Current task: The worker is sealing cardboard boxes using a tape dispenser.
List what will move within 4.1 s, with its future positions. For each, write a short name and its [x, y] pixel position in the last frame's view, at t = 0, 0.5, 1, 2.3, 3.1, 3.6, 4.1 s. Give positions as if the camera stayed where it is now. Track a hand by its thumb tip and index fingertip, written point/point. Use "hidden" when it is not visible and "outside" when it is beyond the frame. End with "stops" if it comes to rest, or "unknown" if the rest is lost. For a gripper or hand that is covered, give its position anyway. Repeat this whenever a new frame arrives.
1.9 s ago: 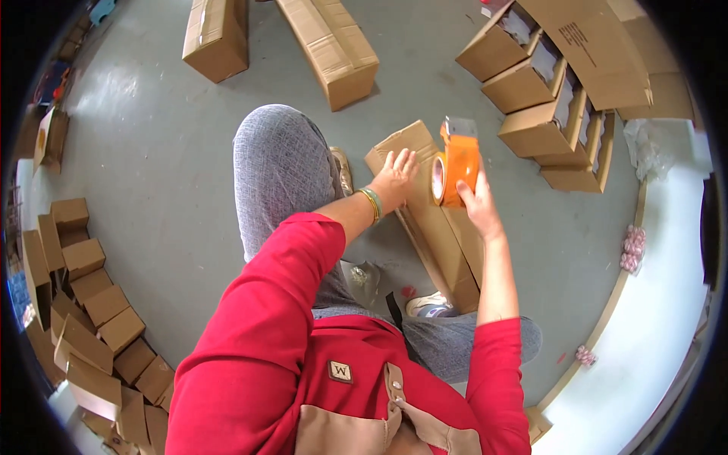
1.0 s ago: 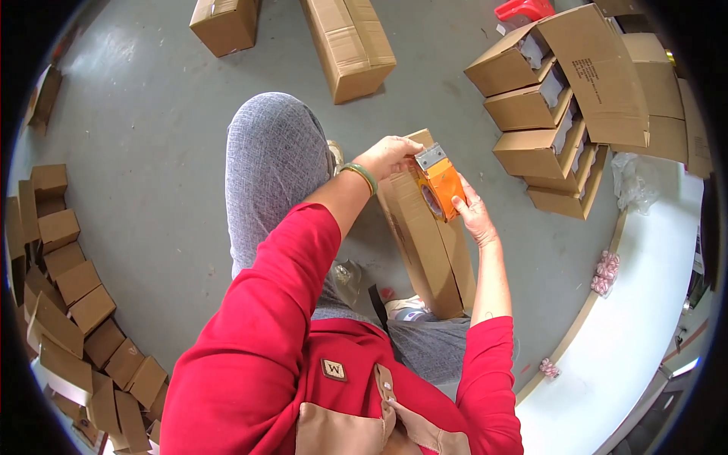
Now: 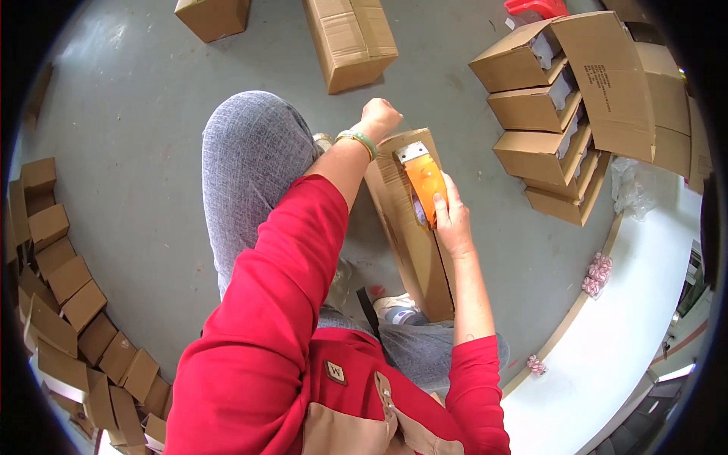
orange tape dispenser: [423, 182] [422, 176] [443, 270] [448, 328] [442, 290] [425, 286] [446, 313]
long cardboard box: [414, 230] [412, 227] [425, 223] [438, 266] [453, 220] [432, 177] [422, 122]
left hand: [401, 119]/[393, 116] [392, 132]/[394, 127] [396, 150]/[415, 134] [373, 218]/[434, 213] [410, 238]/[444, 248] [430, 257]/[439, 251] [403, 222]/[415, 214]
right hand: [438, 195]/[444, 171] [434, 183]/[440, 165] [451, 278]/[455, 263] [431, 337]/[447, 322] [417, 291]/[433, 283] [408, 293]/[420, 282] [426, 318]/[442, 312]

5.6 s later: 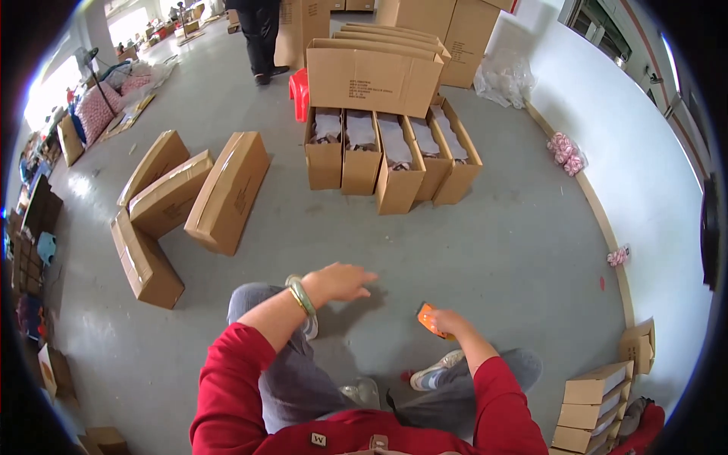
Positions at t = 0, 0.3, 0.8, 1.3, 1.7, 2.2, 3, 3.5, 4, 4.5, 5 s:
orange tape dispenser: [431, 320] [453, 302] [458, 284] stops
long cardboard box: [371, 80] [371, 80] [371, 80] [371, 80] [371, 80] [371, 80] [371, 80] [360, 72] [368, 84] [369, 85] [356, 103]
grey plastic stool: [361, 394] [361, 394] [361, 394] [340, 397] [338, 399] [387, 352] hidden hidden hidden hidden [362, 338]
left hand: [370, 299]/[379, 280] [380, 343]/[395, 322] [386, 320]/[402, 300] [363, 334]/[370, 322] [365, 316]/[367, 311] [351, 267]/[351, 263] [379, 236]/[380, 235] [357, 237]/[351, 237] [362, 238]/[359, 231] [356, 233]/[356, 225] [332, 219]/[330, 204]
right hand: [430, 322]/[425, 314] [449, 303]/[447, 303] [443, 288]/[446, 281] [352, 383]/[357, 387] [326, 395]/[335, 400] [359, 354]/[364, 357] [415, 159]/[417, 153] [408, 58]/[410, 46] [402, 59]/[408, 40] [404, 62]/[408, 56] [402, 64]/[405, 60]

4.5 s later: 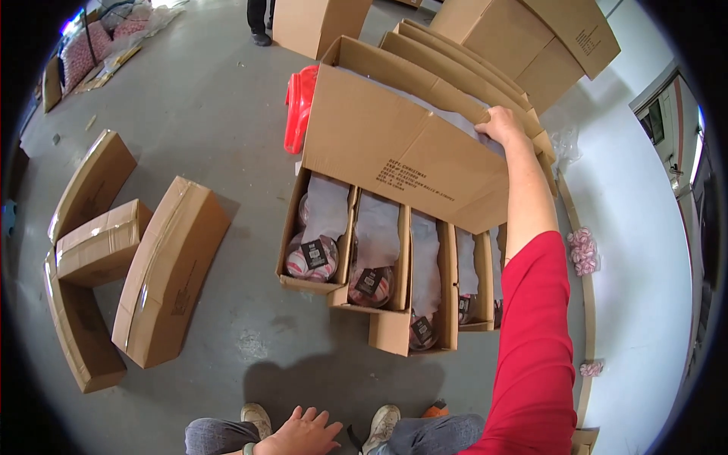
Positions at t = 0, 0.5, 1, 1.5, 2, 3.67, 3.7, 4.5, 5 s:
long cardboard box: [407, 148] [386, 225] [310, 447] [304, 438] [318, 400] [308, 427] [306, 426] [312, 438] [316, 435]
long cardboard box: [461, 89] [501, 142] [374, 382] [350, 383] [351, 351] stops
left hand: [335, 447]/[337, 429] [306, 442]/[305, 424] [93, 366]/[106, 347] [110, 381]/[117, 364] [216, 393]/[206, 370] [225, 445]/[219, 437] [223, 442]/[216, 435] [225, 431]/[228, 414] [299, 435]/[297, 416]
right hand: [477, 130]/[485, 120] [504, 187]/[510, 175] [415, 431]/[422, 419] [361, 428]/[371, 422] [381, 380]/[386, 371] [398, 427]/[396, 421] [398, 425]/[398, 420] [401, 427]/[395, 412] [394, 428]/[390, 413]

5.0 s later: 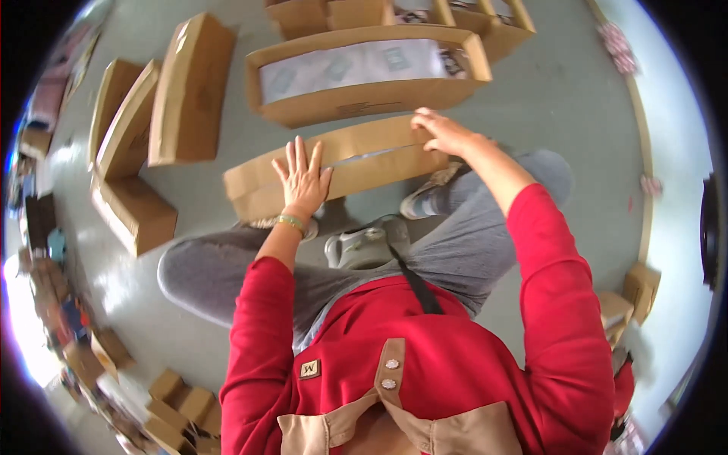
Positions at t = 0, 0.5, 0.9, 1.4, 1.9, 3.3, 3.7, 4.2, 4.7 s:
orange tape dispenser: hidden hidden [479, 159] [431, 134] [314, 93] [256, 174] [254, 179] [240, 184] [403, 128]
long cardboard box: [339, 165] [341, 166] [330, 160] [330, 166] [318, 172] [307, 173] [307, 173] [300, 174] [308, 164]
left hand: [324, 171]/[315, 144] [325, 175]/[326, 150] [314, 178]/[317, 154] [340, 173]/[340, 149] [352, 166]/[352, 144] [232, 174]/[240, 175] [247, 174]/[255, 174] [261, 190]/[248, 182] [257, 199]/[239, 184]
right hand: [425, 151]/[414, 128] [482, 83]/[482, 71] [472, 165]/[477, 168] [493, 160]/[487, 158] [356, 86]/[359, 79] [280, 162]/[288, 156] [274, 166]/[288, 156] [261, 172]/[251, 160] [434, 143]/[402, 116]

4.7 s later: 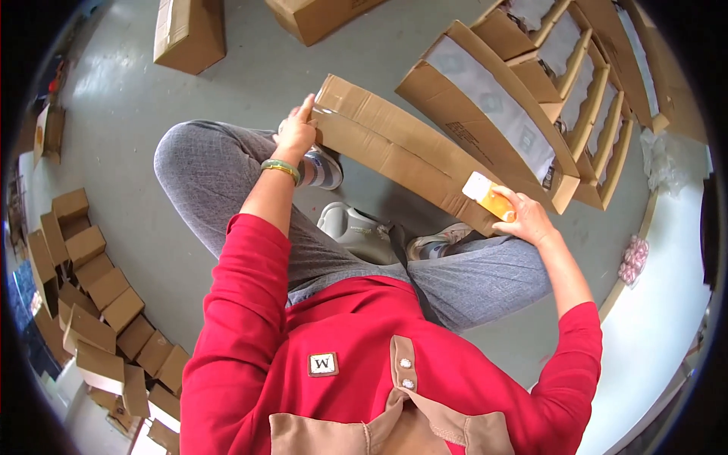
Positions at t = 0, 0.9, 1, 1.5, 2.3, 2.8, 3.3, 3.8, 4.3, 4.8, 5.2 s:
orange tape dispenser: [490, 199] [418, 138] [439, 170] [445, 187] [457, 198] [454, 199] [465, 192] [541, 239] [530, 242] [517, 244] [495, 242]
long cardboard box: [407, 154] [382, 107] [382, 108] [408, 117] [379, 104] [378, 103] [260, 46] [218, 29] stops
long cardboard box: [491, 114] [491, 114] [491, 114] [491, 114] [491, 114] [491, 114] [491, 114] [485, 118] [455, 122] [407, 143] [412, 139]
left hand: [313, 123]/[309, 95] [321, 100]/[363, 84] [318, 100]/[362, 84] [400, 188]/[438, 154] [415, 184]/[431, 169] [412, 186]/[423, 170] [327, 104]/[317, 112] [406, 38]/[394, 36] [356, 63]/[365, 53] [321, 117]/[316, 93] [310, 122]/[318, 108]
right hand: [492, 224]/[492, 186] [420, 176]/[422, 134] [441, 203]/[445, 160] [446, 213]/[453, 183] [452, 218]/[465, 191] [451, 210]/[458, 194] [453, 214]/[471, 184] [551, 211]/[544, 231] [532, 207]/[531, 212] [475, 223]/[510, 204] [486, 225]/[489, 204]

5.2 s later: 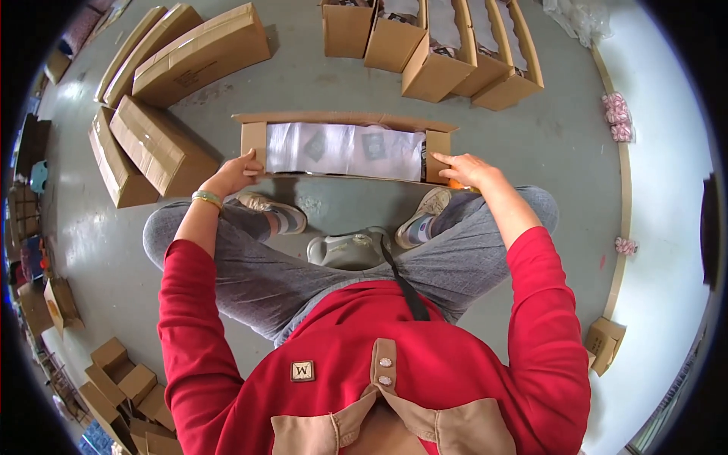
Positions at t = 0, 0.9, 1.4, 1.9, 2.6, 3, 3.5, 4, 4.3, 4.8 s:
orange tape dispenser: [461, 183] [455, 191] [455, 196] [481, 169] [488, 161] [482, 155] [485, 143] [486, 155] [484, 157] [478, 154]
left hand: [258, 180]/[260, 167] [258, 153]/[250, 148] [273, 148]/[295, 112] [278, 154]/[291, 129] [290, 172]/[287, 143] [333, 180]/[332, 130] [330, 179]/[335, 127] [331, 177]/[336, 134] [379, 182]/[391, 132] [382, 173]/[393, 131]
right hand: [441, 175]/[436, 157] [441, 159]/[449, 164] [444, 166]/[464, 140] [442, 166]/[451, 128] [448, 164]/[434, 128] [454, 163]/[434, 119] [458, 169]/[438, 124] [440, 181]/[436, 124] [439, 180]/[436, 126] [472, 147]/[469, 117]

